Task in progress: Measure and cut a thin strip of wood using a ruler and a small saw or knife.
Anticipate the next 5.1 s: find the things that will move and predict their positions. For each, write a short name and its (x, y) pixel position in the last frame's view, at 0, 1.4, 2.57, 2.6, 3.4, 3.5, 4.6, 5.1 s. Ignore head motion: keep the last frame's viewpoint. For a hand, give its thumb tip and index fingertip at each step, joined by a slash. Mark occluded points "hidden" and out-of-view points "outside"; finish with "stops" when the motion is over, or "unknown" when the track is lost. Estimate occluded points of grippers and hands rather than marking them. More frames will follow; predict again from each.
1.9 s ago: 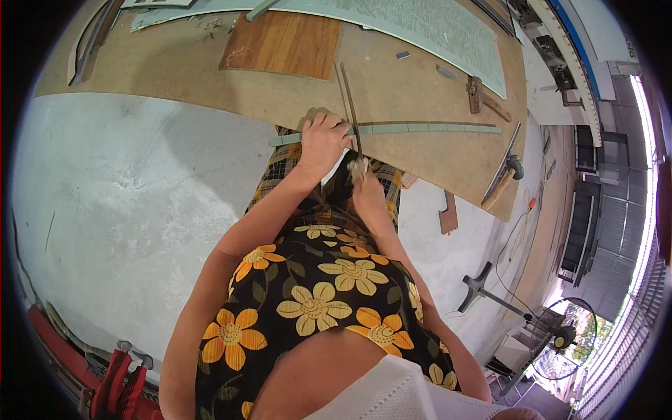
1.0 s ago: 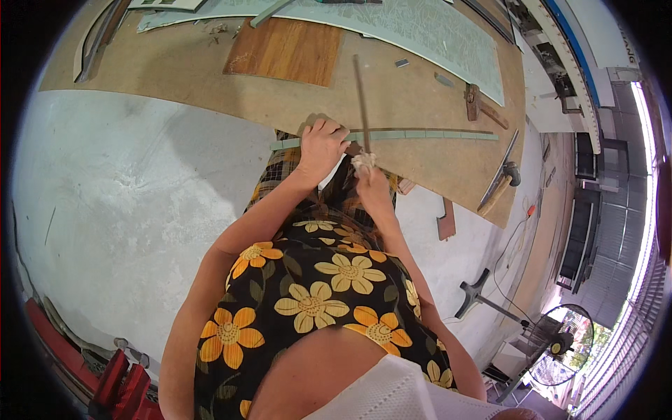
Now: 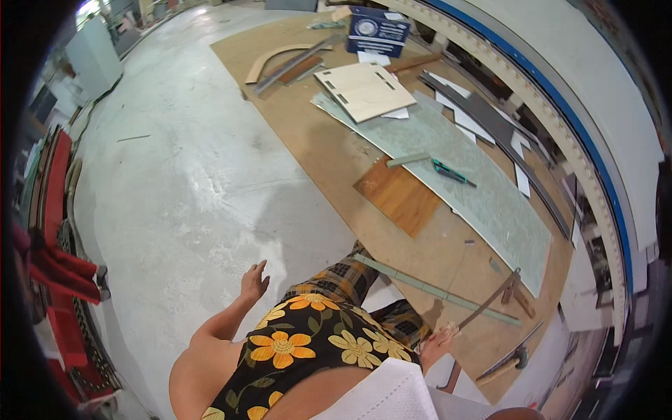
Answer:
long green wooden strip: (437, 292) (456, 297) (472, 254) (471, 253) (455, 258) (457, 258) (462, 286) (456, 294)
hacksaw blade with cloth-wrapped grip: (479, 310) (465, 305) (464, 307) (461, 305) (421, 260) (419, 258) (437, 281) (434, 286)
left hand: (267, 279)/(264, 261) (372, 281)/(387, 264) (406, 257)/(413, 246) (407, 256)/(415, 246) (397, 259)/(404, 249) (397, 259)/(405, 249) (392, 266)/(402, 259) (404, 277)/(415, 268)
right hand: (447, 330)/(437, 330) (431, 333)/(427, 333) (429, 334)/(422, 334) (428, 334)/(421, 334) (409, 304)/(410, 307) (407, 303)/(409, 306) (413, 321)/(413, 320) (410, 323)/(412, 324)

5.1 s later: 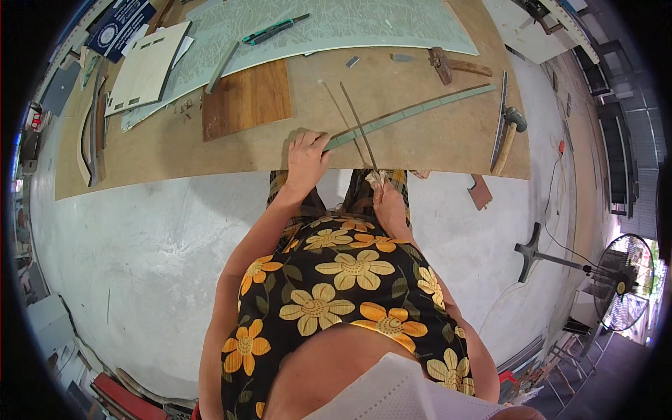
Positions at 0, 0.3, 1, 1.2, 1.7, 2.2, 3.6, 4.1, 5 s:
hacksaw blade with cloth-wrapped grip: (362, 132) (359, 132) (357, 135) (356, 134) (353, 126) (363, 117) (352, 126) (355, 131) (362, 145)
left hand: (327, 154)/(327, 138) (346, 147)/(345, 130) (347, 144)/(345, 133) unknown
right hand: (376, 184)/(381, 181) (373, 183)/(380, 178) (373, 183)/(379, 182) (373, 184)/(379, 182) (371, 174)/(374, 178) (377, 170)/(382, 174) (368, 173)/(373, 175) (371, 181)/(377, 181) (374, 192)/(377, 188)

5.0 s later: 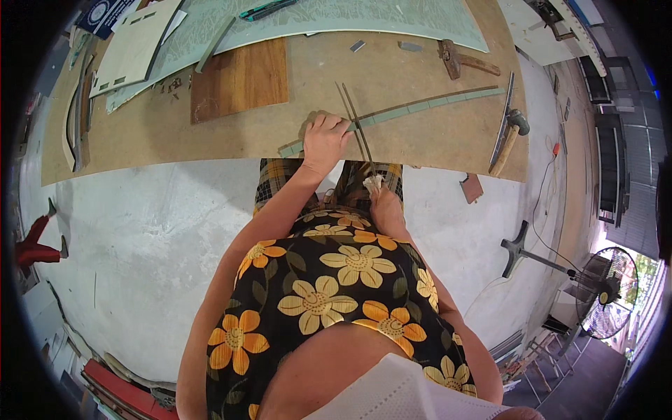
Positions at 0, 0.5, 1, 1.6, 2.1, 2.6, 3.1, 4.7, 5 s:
hacksaw blade with cloth-wrapped grip: (361, 133) (362, 130) (355, 116) (361, 127) (364, 141) (362, 131) (376, 146) (362, 131) (360, 121)
right hand: (371, 184)/(373, 179) (374, 189)/(377, 185) (366, 176)/(371, 172) (370, 182)/(373, 175) (375, 190)/(379, 187) (373, 189)/(378, 180) (383, 204)/(384, 202) (372, 186)/(377, 187) (372, 180)/(377, 181)

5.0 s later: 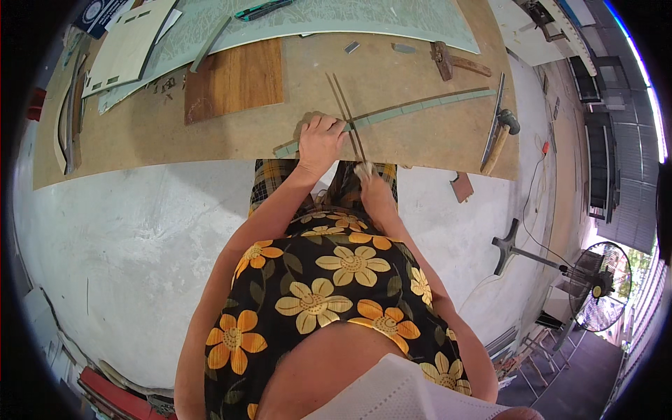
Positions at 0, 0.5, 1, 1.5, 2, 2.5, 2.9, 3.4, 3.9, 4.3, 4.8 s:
hacksaw blade with cloth-wrapped grip: (353, 123) (351, 123) (349, 118) (346, 114) (346, 119) (373, 140) (356, 134) (356, 137) (355, 135) (350, 116) (352, 118)
right hand: (365, 181)/(370, 182) (362, 182)/(363, 175) (358, 177)/(361, 173) (355, 172)/(361, 173) (358, 176)/(361, 175) (378, 203)/(379, 208) (366, 190)/(370, 198) (366, 193)/(370, 199) (365, 191)/(369, 190) (360, 172)/(366, 175) (364, 176)/(366, 174)

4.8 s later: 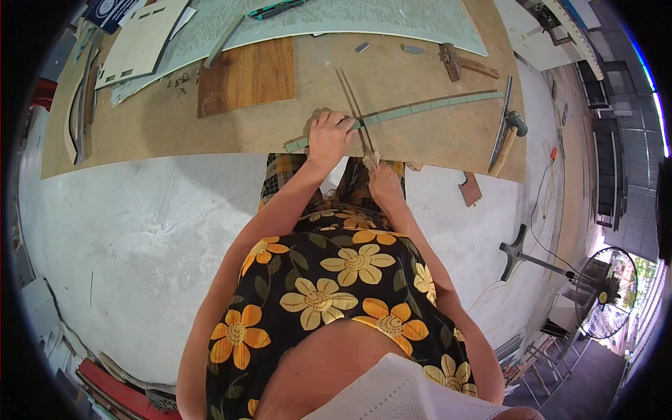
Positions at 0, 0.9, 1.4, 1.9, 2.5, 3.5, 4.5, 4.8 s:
long green wooden strip: (394, 113) (394, 112) (395, 113) (397, 113) (399, 111) (401, 112) (404, 111) (413, 112)
hacksaw blade with cloth-wrapped grip: (361, 117) (390, 140) (368, 137) (362, 112) (357, 112) (361, 120) (361, 135) (361, 128)
right hand: (372, 173)/(374, 172) (390, 201)/(388, 204) (376, 189)/(380, 195) (369, 169)/(374, 172) (365, 167)/(369, 170) (365, 174)/(371, 178) (368, 188)/(372, 192) (364, 184)/(370, 184)

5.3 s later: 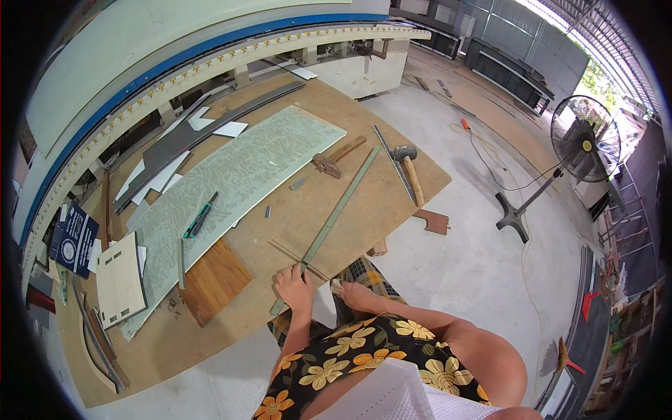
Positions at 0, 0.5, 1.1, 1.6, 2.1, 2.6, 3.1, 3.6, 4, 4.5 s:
hacksaw blade with cloth-wrapped grip: (306, 264) (296, 268) (295, 276) (295, 272) (297, 265) stops
right hand: (336, 295)/(342, 292) (329, 295)/(333, 293) (328, 294)/(331, 292) (325, 296)/(329, 295) (326, 296)/(329, 293) (333, 293)/(337, 289) stops

